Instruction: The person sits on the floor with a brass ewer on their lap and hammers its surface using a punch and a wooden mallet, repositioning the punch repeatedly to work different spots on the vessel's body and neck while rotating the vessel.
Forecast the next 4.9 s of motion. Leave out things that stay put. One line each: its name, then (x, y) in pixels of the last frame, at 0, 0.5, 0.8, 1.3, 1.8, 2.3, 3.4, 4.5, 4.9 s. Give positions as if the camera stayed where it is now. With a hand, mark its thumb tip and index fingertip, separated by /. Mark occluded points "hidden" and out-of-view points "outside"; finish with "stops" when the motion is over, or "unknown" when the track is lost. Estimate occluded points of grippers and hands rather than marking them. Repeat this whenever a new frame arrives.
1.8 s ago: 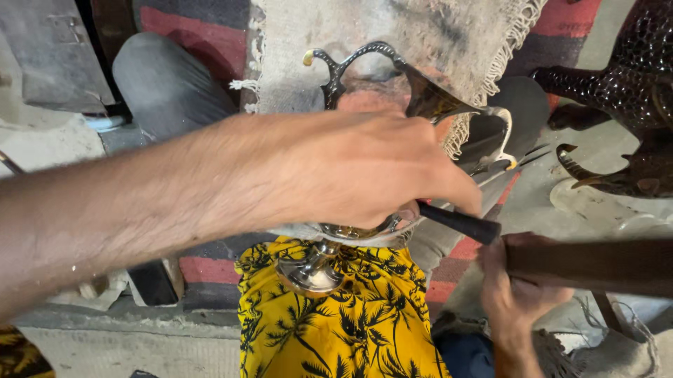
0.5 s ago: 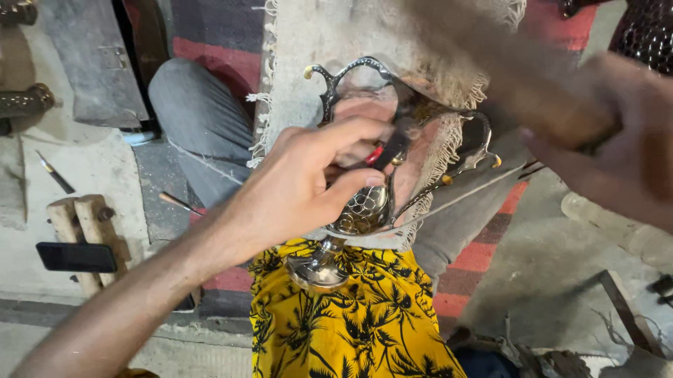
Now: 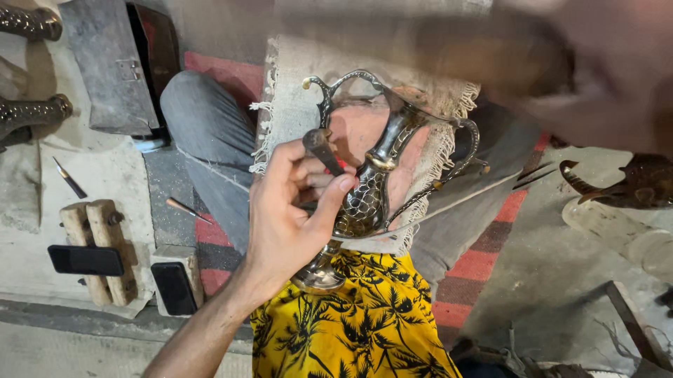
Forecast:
dark metal punch with red band: (330, 158) (394, 168) (395, 172) (402, 187) (378, 167) (324, 282) (248, 124) (437, 204) (437, 216)
wooden mallet stick: (431, 44) (564, 86) (538, 122) (492, 182) (471, 131) (539, 137) hidden (479, 203) (475, 210)
left hand: (348, 182)/(331, 153) (378, 190)/(398, 153) (382, 187)/(405, 155) (392, 201)/(419, 168) (374, 191)/(390, 150) (340, 288)/(330, 274) (265, 156)/(248, 120) (403, 213)/(441, 195) (381, 215)/(426, 216)
right hand: (482, 107)/(485, 60) (548, 159)/(541, 144) (549, 189)/(557, 181) (482, 216)/(505, 212) (528, 170)/(544, 156) (452, 208)/(473, 191) (452, 279)/(475, 270) (462, 225)/(480, 225) (437, 234)/(450, 230)

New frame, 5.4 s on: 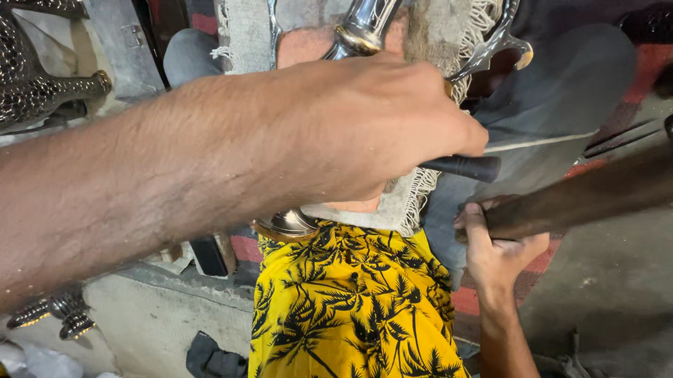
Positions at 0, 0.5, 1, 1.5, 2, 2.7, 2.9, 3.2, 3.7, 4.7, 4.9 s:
dark metal punch with red band: (447, 165) (461, 176) (443, 171) (430, 151) (394, 139) (318, 145) (290, 132) (312, 109) (352, 109) (439, 110) (441, 114)
wooden mallet stick: (578, 197) (540, 185) (574, 234) (536, 124) outside (370, 69) (568, 21) outside (340, 111) (650, 94) (645, 126)
engraved brass ewer: (349, 53) (349, 53) (349, 53) (349, 53) (349, 53) (349, 53) (349, 53) (349, 53) (349, 53) (363, 28) (346, 48)
left hand: (386, 160)/(462, 149) (381, 169)/(435, 157) (384, 166)/(454, 160) (365, 156)/(444, 129) (372, 168)/(401, 115) (336, 161)/(325, 149) (326, 150)/(290, 109) (338, 134)/(301, 99) (335, 142)/(329, 126) (393, 132)/(463, 81) (400, 121)/(473, 88)
right hand: (473, 204)/(492, 204) (453, 206)/(477, 204) (465, 210)/(489, 215) (499, 181)/(528, 174) (555, 141)/(574, 127) (584, 111)/(581, 77) (584, 90)/(582, 54) (601, 72)/(604, 36) (558, 72)/(569, 37) (537, 142)/(567, 129) (542, 146)/(560, 148)

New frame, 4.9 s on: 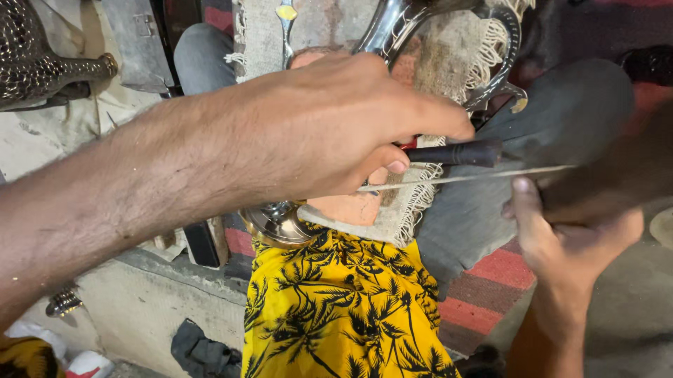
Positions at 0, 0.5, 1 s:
dark metal punch with red band: (436, 153) (418, 136) (359, 131)
wooden mallet stick: (615, 173) (639, 126) (573, 60)
left hand: (400, 156)/(465, 134) (387, 159)/(428, 114) (358, 165)/(349, 126)
right hand: (527, 179)/(542, 184) (543, 160)/(583, 151) (545, 118)/(552, 74)

